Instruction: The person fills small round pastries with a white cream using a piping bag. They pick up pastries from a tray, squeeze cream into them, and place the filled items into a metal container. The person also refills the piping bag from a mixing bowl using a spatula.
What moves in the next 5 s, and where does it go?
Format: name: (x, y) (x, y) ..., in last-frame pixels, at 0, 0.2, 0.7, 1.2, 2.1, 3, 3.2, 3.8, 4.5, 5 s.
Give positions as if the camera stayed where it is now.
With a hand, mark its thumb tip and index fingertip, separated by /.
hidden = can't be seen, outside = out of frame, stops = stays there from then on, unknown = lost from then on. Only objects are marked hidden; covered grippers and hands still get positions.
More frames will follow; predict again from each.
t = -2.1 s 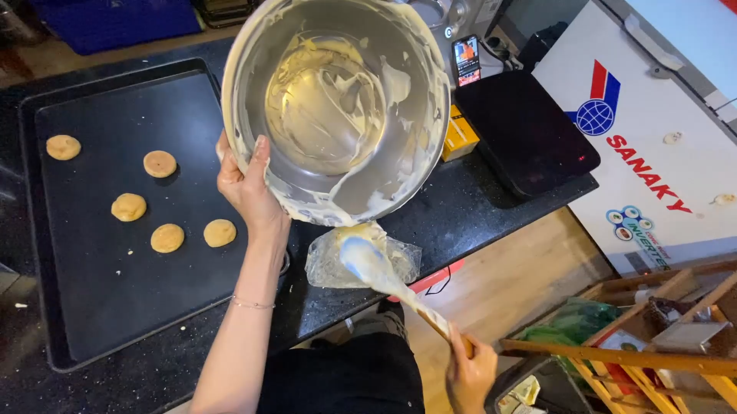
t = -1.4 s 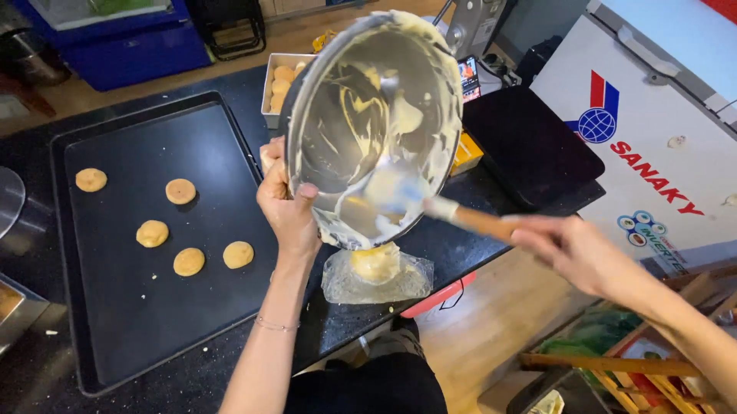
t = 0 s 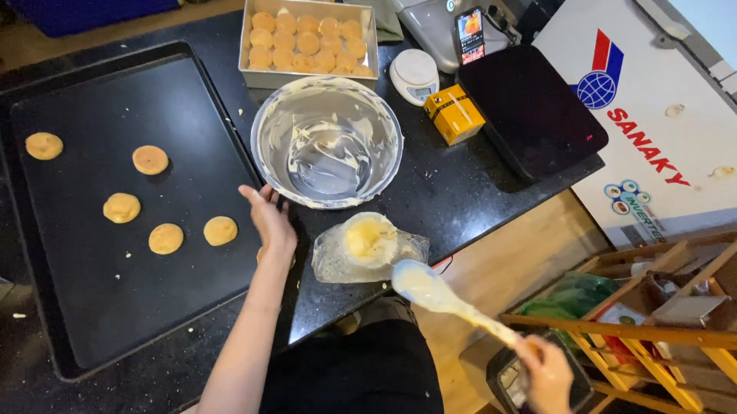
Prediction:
blue spatula with wooden handle: (472, 314) (467, 218) (358, 148) stops
plastic piping bag of cream: (370, 247) (370, 247) (370, 247) (370, 247) (365, 250) outside outside (334, 79) (366, 106) (429, 120)
left hand: (240, 191)/(273, 184) (266, 287)/(284, 273) (400, 305)/(371, 277) (315, 323)/(364, 324) (296, 244)/(329, 245) (243, 116)/(181, 10) (312, 5)/outside (334, 6)/(340, 10) (380, 131)/(336, 87) (193, 237)/(164, 225)
right hand: (522, 353)/(517, 338) (521, 265)/(519, 261) (460, 115)/(467, 93) (524, 228)/(511, 216) (420, 241)/(401, 246) outside outside (322, 58)/(300, 97) (368, 147)/(368, 121) (439, 89)/(441, 94)

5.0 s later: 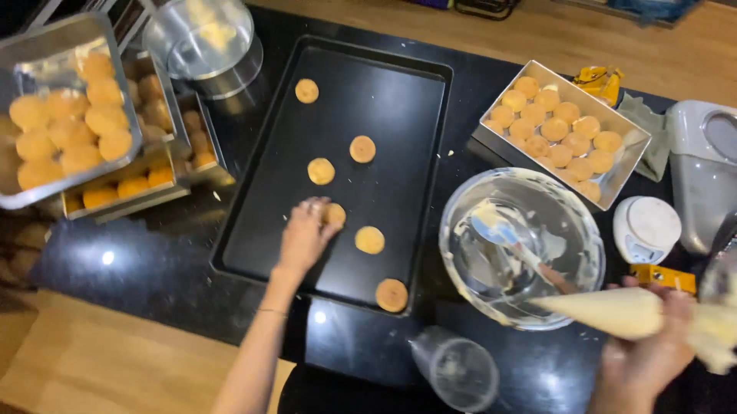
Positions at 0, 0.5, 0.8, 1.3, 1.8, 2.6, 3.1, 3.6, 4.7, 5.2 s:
plastic piping bag of cream: (633, 314) (613, 290) (630, 295) (661, 317) (642, 297) (614, 284) (619, 282) (602, 279) (598, 272) (645, 305)
small round pastry: (332, 215) (396, 208) (467, 237) (488, 256) (498, 258) (495, 255) (498, 254) (492, 256) (476, 236) (471, 222)
left hand: (336, 227)/(326, 203) (386, 208)/(400, 204) (453, 236)/(465, 238) (470, 259)/(480, 242) (478, 256)/(497, 239) (474, 253)/(491, 236) (476, 252)/(493, 235) (463, 231)/(492, 219) (453, 214)/(475, 208) (471, 210)/(474, 204)
right hand: (671, 290)/(667, 294) (705, 288)/(674, 288) (722, 311)/(669, 298) (736, 335)/(663, 318) (736, 293)/(677, 284) (683, 271)/(697, 260) (716, 271)/(699, 276) (685, 268)/(643, 279) (669, 263)/(621, 267) outside/(686, 303)

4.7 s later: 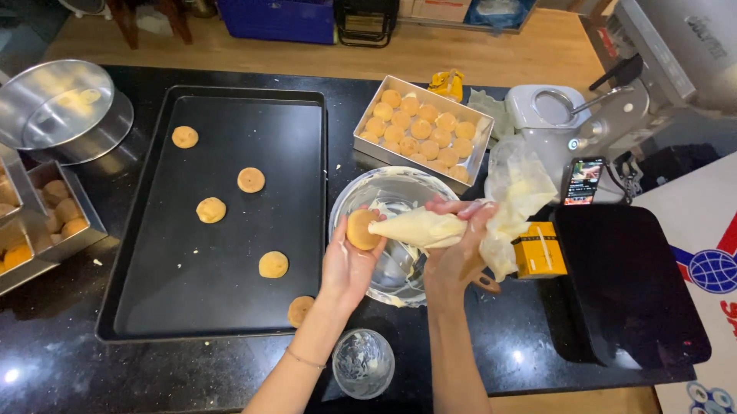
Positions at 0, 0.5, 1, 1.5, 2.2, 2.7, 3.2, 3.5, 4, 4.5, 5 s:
plastic piping bag of cream: (443, 228) (487, 246) (487, 255) (490, 250) (441, 220) (446, 213) (472, 257) (471, 253) (411, 252) (407, 252) (414, 250)
small round pastry: (364, 229) (357, 218) (348, 225) (288, 222) outside outside stops
small round pastry: (250, 179) (250, 179) (250, 179) (250, 179) (250, 179) (250, 179) (259, 185) (269, 191) (326, 248) stops
left hand: (344, 215)/(365, 206) (360, 208)/(366, 202) (353, 237)/(353, 223) (275, 210)/(295, 212) outside outside (276, 197)/(265, 176) (272, 200)/(268, 177) (310, 242)/(336, 232) (310, 247)/(339, 232) (305, 246)/(340, 232)
right hand: (495, 207)/(468, 221) (556, 229)/(524, 237) (553, 241)/(519, 247) (516, 238)/(509, 234) (426, 209)/(437, 195) (479, 206)/(471, 194) (518, 246)/(498, 253) (526, 246)/(499, 249) (478, 256)/(439, 253) (462, 258)/(415, 255) (484, 273)/(437, 256)

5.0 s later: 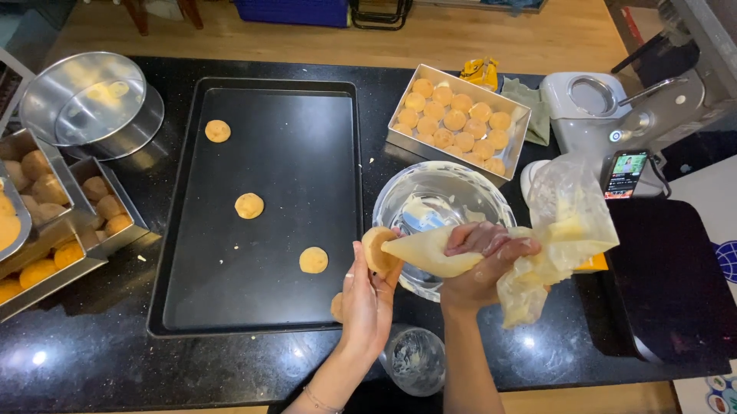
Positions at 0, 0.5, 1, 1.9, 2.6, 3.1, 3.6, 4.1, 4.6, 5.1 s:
plastic piping bag of cream: (466, 250) (466, 253) (469, 252) (482, 232) hidden hidden hidden (503, 198) (494, 183) (487, 252)
small round pastry: (380, 248) (383, 250) (389, 249) (416, 212) outside outside outside outside outside hidden
left hand: (355, 245)/(386, 230) (356, 246)/(391, 232) (362, 244)/(395, 231) (444, 232)/(419, 187) (13, 124)/(10, 130) outside (75, 116)/(50, 61) (530, 150)/(524, 178) (499, 189)/(484, 173) (239, 142)/(224, 126)
right hand: (542, 274)/(489, 255) (531, 244)/(494, 257) (537, 240)/(500, 249) (539, 229)/(513, 228) unknown

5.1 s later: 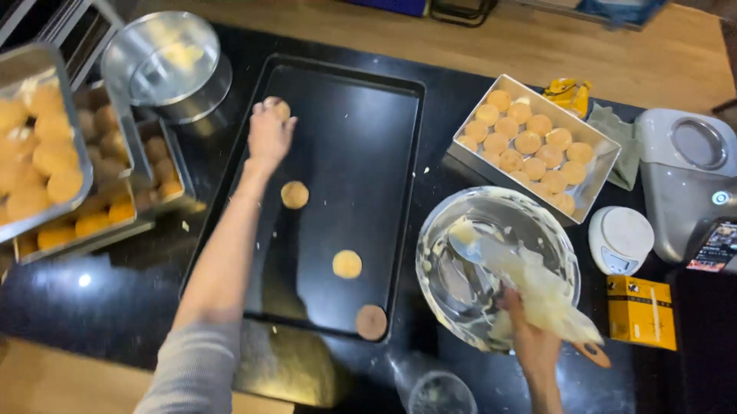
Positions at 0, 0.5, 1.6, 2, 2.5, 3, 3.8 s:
plastic piping bag of cream: (536, 293) (619, 324) (674, 321) (657, 311) (645, 303) (641, 303) (625, 292)
small round pastry: (276, 110) (305, 111) (519, 281) (519, 282) (520, 281) (523, 283) (519, 291)
left hand: (298, 122)/(286, 103) (306, 112)/(301, 106) (496, 281)/(497, 253) (488, 278)/(496, 254) (488, 277)/(496, 255) (491, 278)/(500, 256) (488, 265)/(504, 252)
right hand: (514, 292)/(518, 285) (680, 307)/(651, 320) outside/(680, 316) outside/(665, 306) outside/(665, 295) outside/(667, 291) (700, 268)/(633, 277)

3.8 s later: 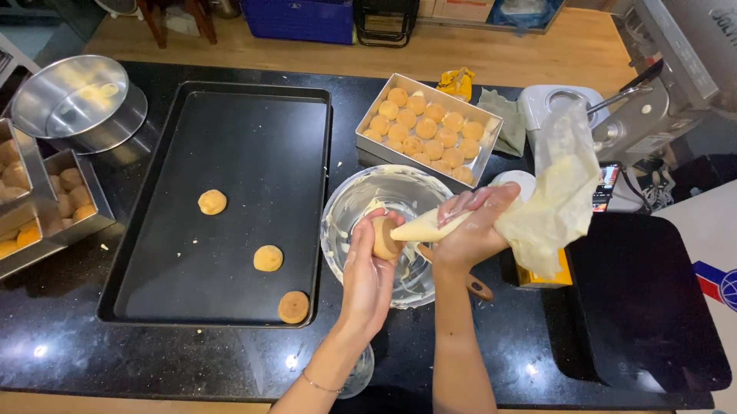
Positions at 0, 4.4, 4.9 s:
small round pastry: (385, 237) hidden outside
left hand: (365, 224)/(381, 212) outside outside

